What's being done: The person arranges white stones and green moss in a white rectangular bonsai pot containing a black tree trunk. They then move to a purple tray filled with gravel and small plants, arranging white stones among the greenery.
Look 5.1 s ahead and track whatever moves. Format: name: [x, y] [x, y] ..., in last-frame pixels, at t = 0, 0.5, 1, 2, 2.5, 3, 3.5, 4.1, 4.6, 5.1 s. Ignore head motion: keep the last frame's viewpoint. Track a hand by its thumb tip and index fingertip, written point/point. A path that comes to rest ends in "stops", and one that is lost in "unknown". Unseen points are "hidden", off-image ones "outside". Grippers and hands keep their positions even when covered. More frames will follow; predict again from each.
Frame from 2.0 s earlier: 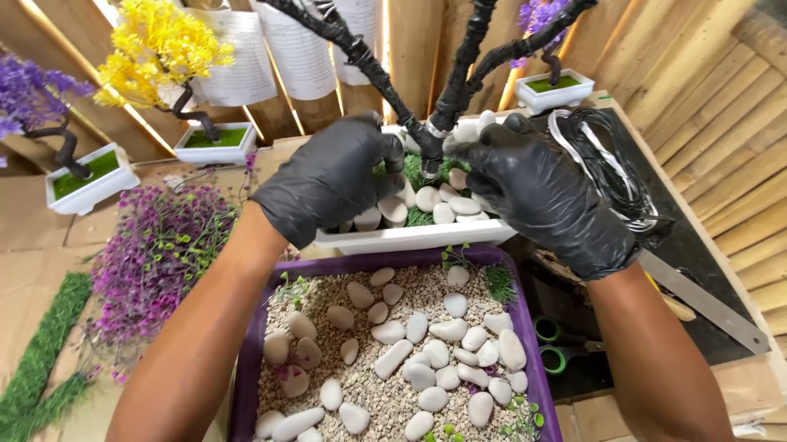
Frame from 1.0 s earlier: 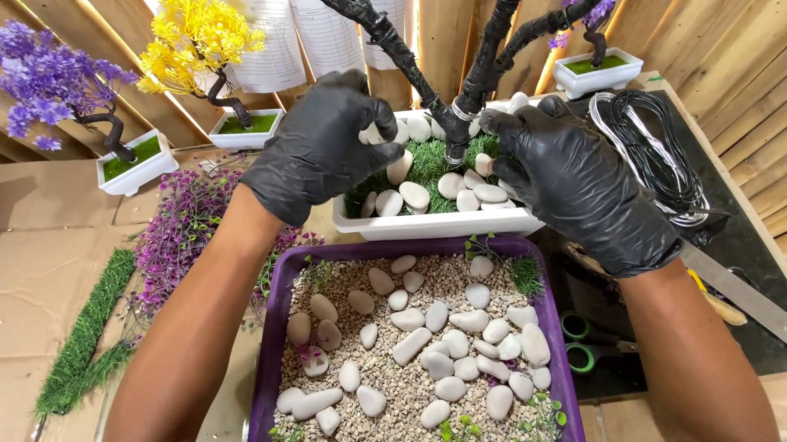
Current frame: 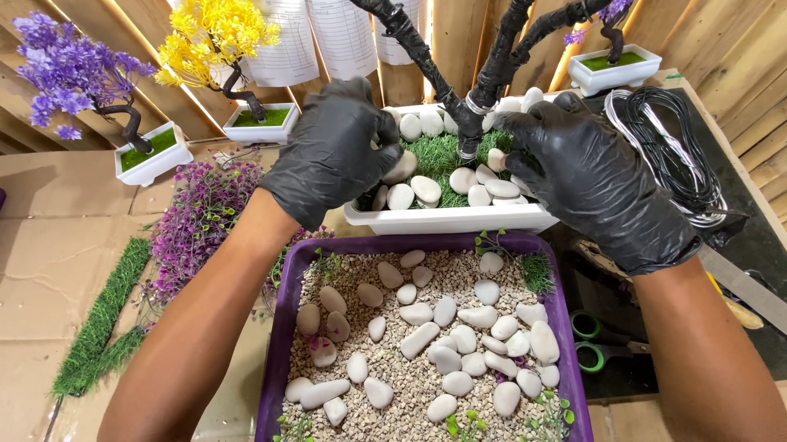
long oval white stone: [401, 167] [393, 157] [389, 158] [389, 157] [396, 157] [403, 155] [406, 153] [401, 153] stops
left hand: [394, 148]/[394, 144] [399, 156]/[402, 150] [383, 138]/[395, 136] [368, 160]/[371, 151] [368, 165]/[381, 156] [369, 152]/[401, 148] [389, 157]/[407, 148] [397, 155]/[396, 153] [400, 155]/[397, 140] [380, 159]/[390, 162]
right hand: [500, 157]/[492, 122] [501, 158]/[493, 122] [501, 155]/[493, 117] [492, 154]/[512, 150] [491, 164]/[495, 143] [491, 173]/[486, 140] [494, 173]/[492, 138] [494, 175]/[494, 137] [493, 174]/[495, 134] [489, 168]/[475, 142]

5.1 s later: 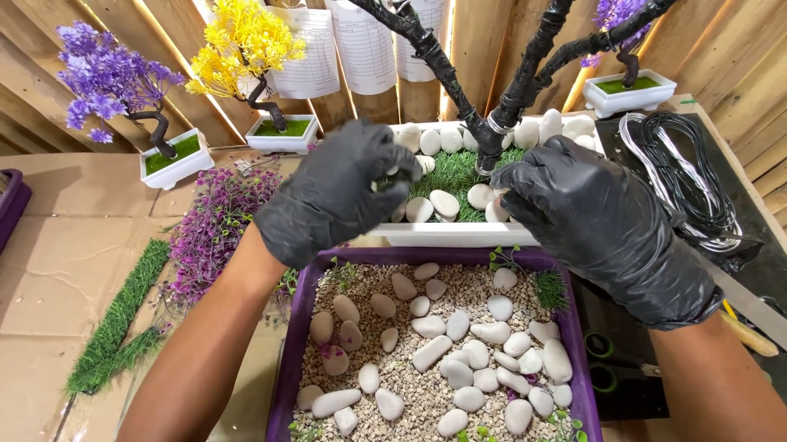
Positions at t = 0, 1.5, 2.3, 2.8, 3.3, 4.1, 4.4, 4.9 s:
left hand: [404, 171]/[413, 175] [400, 195]/[397, 189] [403, 194]/[413, 197] [387, 176]/[390, 178] [393, 181]/[380, 175] [395, 188]/[392, 176] [393, 193]/[384, 179] [380, 163]/[386, 139]
right hand: [511, 185]/[498, 159] [487, 193]/[472, 187] [447, 230]/[439, 203] [453, 232]/[441, 200] [457, 235]/[438, 203] [456, 236]/[441, 202] [456, 237]/[446, 202] [440, 255]/[445, 196]

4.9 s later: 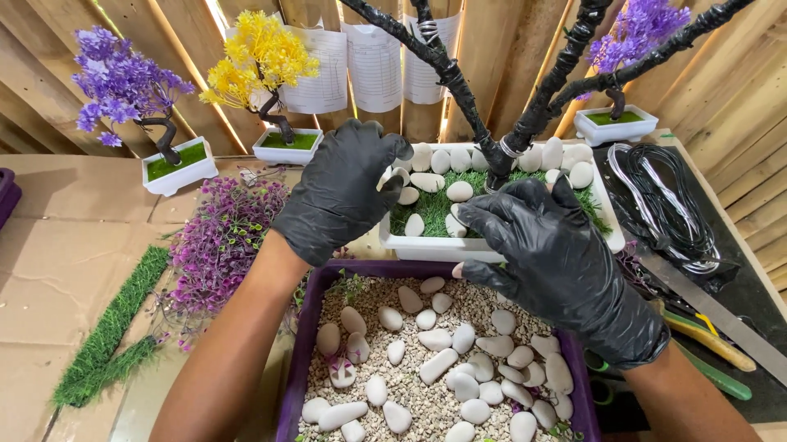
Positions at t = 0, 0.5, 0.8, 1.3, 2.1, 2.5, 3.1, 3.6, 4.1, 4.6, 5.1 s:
round white stone: [460, 192] [443, 189] [434, 188] [418, 185] [439, 187] [446, 193] [435, 189] [451, 195] [467, 202] [485, 209] [485, 209]
left hand: [396, 178]/[403, 155] [401, 195]/[396, 159] [416, 196]/[398, 133] [413, 211]/[396, 134] [423, 206]/[396, 129] [422, 204]/[397, 128] [420, 205]/[396, 128] [417, 200]/[390, 126] [414, 199]/[388, 145] [401, 190]/[396, 171] [436, 182]/[433, 172]
right hand: [456, 268]/[462, 211] [395, 267]/[412, 187] [396, 258]/[409, 185] [408, 257]/[404, 185] [432, 250]/[428, 175] [426, 203]/[441, 180] [426, 191]/[429, 169] [423, 169]/[415, 148] [449, 177]/[429, 156] [461, 206]/[475, 207] [534, 211]/[536, 205]

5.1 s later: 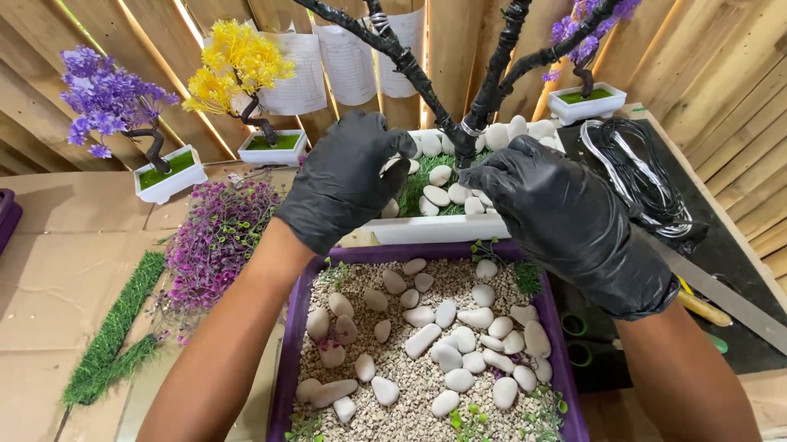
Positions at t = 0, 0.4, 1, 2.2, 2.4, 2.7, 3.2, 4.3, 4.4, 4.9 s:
flat oval white stone: [437, 195] [437, 195] [437, 195] [437, 197] [440, 195] [439, 179] [439, 165] stops
left hand: [405, 167]/[402, 158] [438, 188]/[439, 163] [412, 151]/[419, 149] [435, 203]/[428, 187] [430, 197]/[422, 189] [429, 178]/[422, 170] [436, 158]/[423, 157] [388, 205]/[396, 200] [385, 203]/[394, 203] [383, 211]/[371, 210]
right hand: [493, 184]/[496, 179] [494, 167]/[500, 168] [507, 173]/[500, 157] [487, 187]/[489, 166] [493, 185]/[481, 159] [491, 190]/[481, 161] [495, 185]/[486, 173] [416, 254]/[404, 208] [427, 248]/[411, 208] [422, 244]/[420, 208]

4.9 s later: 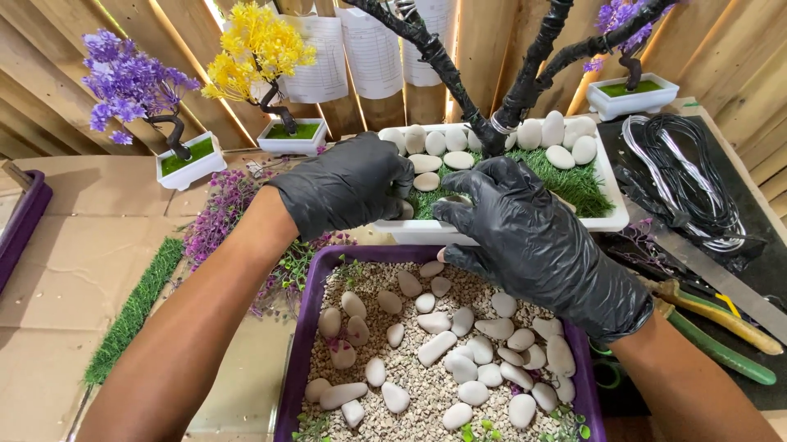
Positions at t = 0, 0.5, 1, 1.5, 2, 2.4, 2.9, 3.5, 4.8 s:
smooth white stone: hidden hidden hidden hidden [443, 204] [431, 206] [395, 205] [397, 207] hidden
small oval white stone: [405, 210] [406, 194] stops
left hand: [399, 207]/[385, 206] [393, 182]/[393, 181] [411, 193]/[390, 185] [400, 191]/[390, 180] [413, 242]/[412, 205] [393, 242]/[376, 190] [384, 239]/[371, 190] [387, 238]/[381, 197] [393, 240]/[397, 197]
right hand: [438, 248]/[438, 208] [443, 249]/[441, 200] [445, 246]/[441, 199] [454, 240]/[440, 195] [452, 234]/[440, 200] [442, 243]/[439, 203] [417, 245]/[395, 205] [411, 235]/[389, 210] [441, 225]/[426, 183]

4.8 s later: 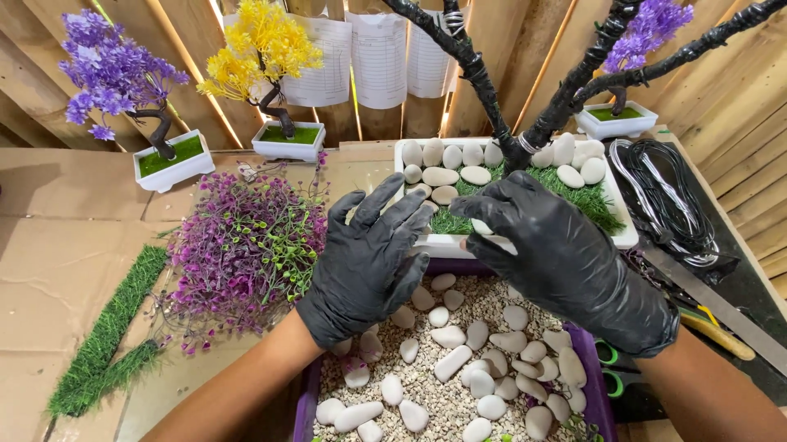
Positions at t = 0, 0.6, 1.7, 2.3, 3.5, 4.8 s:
white pebble: [482, 226] [485, 228] [484, 221] [453, 217] [451, 220] [447, 221]
white pebble: hidden hidden hidden hidden [501, 206] [486, 221]
left hand: [422, 255]/[430, 212] [431, 249]/[431, 222] [454, 250]/[445, 202] [450, 254]/[428, 214] [441, 255]/[447, 216] [452, 269]/[451, 222]
right hand: [468, 241]/[458, 198] [478, 238]/[473, 203] [490, 239]/[506, 208] [466, 246]/[453, 212] [501, 249]/[503, 189] [495, 259]/[478, 217]

